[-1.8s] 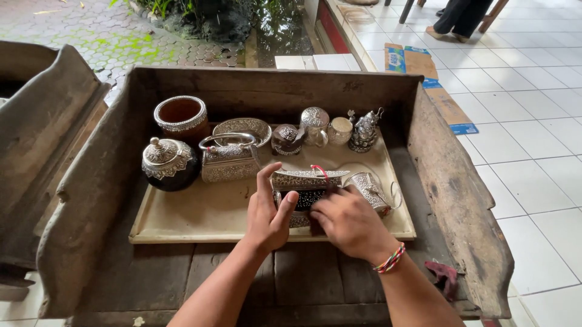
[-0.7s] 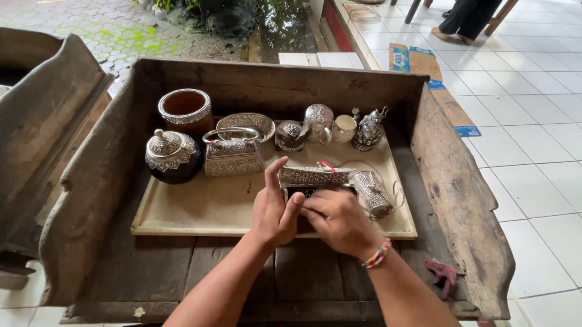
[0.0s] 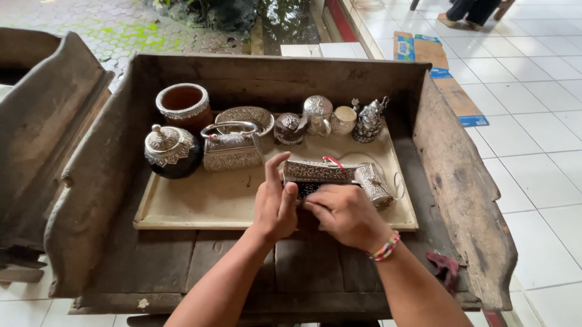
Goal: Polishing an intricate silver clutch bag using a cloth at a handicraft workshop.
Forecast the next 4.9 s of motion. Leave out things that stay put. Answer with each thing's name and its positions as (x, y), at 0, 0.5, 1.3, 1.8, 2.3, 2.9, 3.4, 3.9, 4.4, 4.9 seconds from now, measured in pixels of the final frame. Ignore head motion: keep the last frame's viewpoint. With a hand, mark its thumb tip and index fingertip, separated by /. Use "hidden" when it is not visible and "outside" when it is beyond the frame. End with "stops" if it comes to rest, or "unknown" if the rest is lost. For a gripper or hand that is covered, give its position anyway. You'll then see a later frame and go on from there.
ornate silver clutch bag with hinged flap: (315, 183) (315, 186) (318, 186) (316, 187) (317, 188) (324, 172) (298, 169) (306, 174) (311, 175) (306, 169)
maroon polishing cloth: (309, 223) (315, 217) (315, 221) (315, 223) (318, 221) (329, 204) (303, 220) (304, 226) (303, 233) (306, 219)
left hand: (289, 186)/(289, 155) (291, 187)/(292, 159) (299, 193)/(296, 159) (298, 190)/(297, 158) (299, 189)/(295, 156) (291, 181)/(290, 151) (273, 166)/(291, 158) (279, 167)/(297, 162) (292, 162)/(296, 170) (288, 167)/(290, 172)
right hand: (306, 203)/(306, 208) (316, 207)/(315, 210) (307, 211)/(311, 216) (314, 213)/(317, 215) (316, 212)/(321, 216) (334, 177)/(329, 185) (306, 203)/(303, 205) (306, 216)/(299, 214) (301, 222)/(300, 223) (308, 199)/(307, 206)

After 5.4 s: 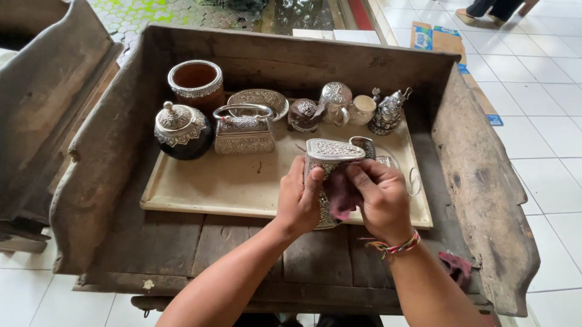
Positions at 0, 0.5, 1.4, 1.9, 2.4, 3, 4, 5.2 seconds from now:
ornate silver clutch bag with hinged flap: (333, 169) (294, 159) (303, 188) (300, 184) (294, 186) (298, 182) (299, 170) (295, 173)
maroon polishing cloth: (342, 191) (324, 199) (317, 199) (313, 196) hidden hidden (342, 176) (362, 165)
left hand: (319, 169)/(319, 168) (246, 146)/(265, 140) (291, 150)/(313, 163) (301, 148)/(312, 154) (292, 148)/(305, 156) (292, 140)/(297, 146) (281, 159)/(301, 143) (286, 161)/(301, 156)
right hand: (351, 166)/(345, 174) (331, 192)/(326, 189) (315, 218)/(319, 220) (317, 232)/(317, 231) (316, 208)/(324, 213) (314, 206)/(313, 204) (340, 174)/(341, 169) (359, 165)/(363, 155)

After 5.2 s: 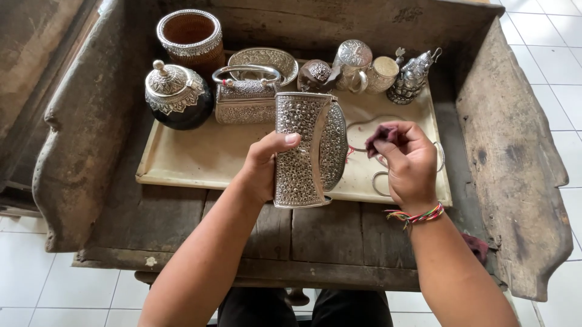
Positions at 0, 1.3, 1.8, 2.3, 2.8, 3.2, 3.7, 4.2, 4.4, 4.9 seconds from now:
ornate silver clutch bag with hinged flap: (307, 149) (320, 165) (295, 146) (305, 137) (313, 129) (304, 134) (298, 133) (297, 134) (310, 141) (318, 145)
maroon polishing cloth: (380, 139) (354, 149) (327, 149) (336, 138) (348, 136) (337, 144) (317, 156) hidden hidden hidden
left hand: (297, 135)/(314, 129) (310, 144)/(335, 154) (251, 94)/(336, 114) (219, 122)/(323, 98) (235, 187)/(326, 121) (275, 160)/(331, 124) (283, 153)/(328, 120) (315, 184)/(295, 85) (322, 205)/(312, 91) (328, 200)/(320, 95)
right hand: (376, 140)/(383, 128) (349, 143)/(353, 148) (333, 171)/(324, 152) (341, 157)/(341, 139) (357, 146)/(354, 138) (348, 158)/(340, 152) (334, 169)/(317, 167) (329, 182)/(311, 167) (338, 157)/(331, 156) (319, 175)/(323, 166)

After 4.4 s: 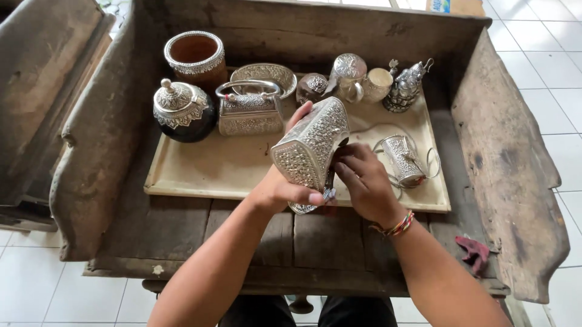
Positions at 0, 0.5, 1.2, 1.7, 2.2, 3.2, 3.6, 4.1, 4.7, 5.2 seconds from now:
ornate silver clutch bag with hinged flap: (310, 150) (317, 153) (322, 155) (315, 155) (312, 150) (304, 145) (302, 143) (300, 143) stops
left hand: (322, 210)/(311, 103) (328, 205)/(318, 107) (331, 211)/(317, 104) (328, 198)/(310, 103) (326, 194)/(307, 99) (317, 183)/(299, 97) (315, 172)/(292, 100) (311, 164)/(289, 102) (311, 168)/(290, 105) (305, 160)/(286, 104)
right hand: (338, 164)/(332, 164) (320, 182)/(324, 174) (331, 182)/(328, 179) (334, 172)/(334, 170) (321, 183)/(322, 177) (326, 182)/(328, 186) (309, 196)/(309, 198) (325, 171)/(321, 174) (323, 184)/(316, 195) (325, 171)/(321, 170)

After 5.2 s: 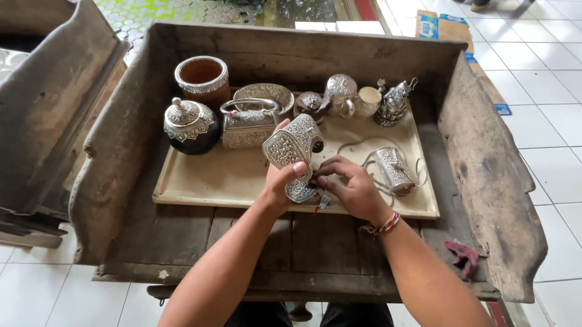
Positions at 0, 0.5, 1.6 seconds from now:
maroon polishing cloth: (316, 184) (314, 198) (289, 194)
left hand: (299, 168)/(283, 119) (304, 171)/(289, 122) (292, 157)/(301, 166)
right hand: (319, 178)/(316, 179) (311, 196)/(310, 195) (293, 197)/(289, 191)

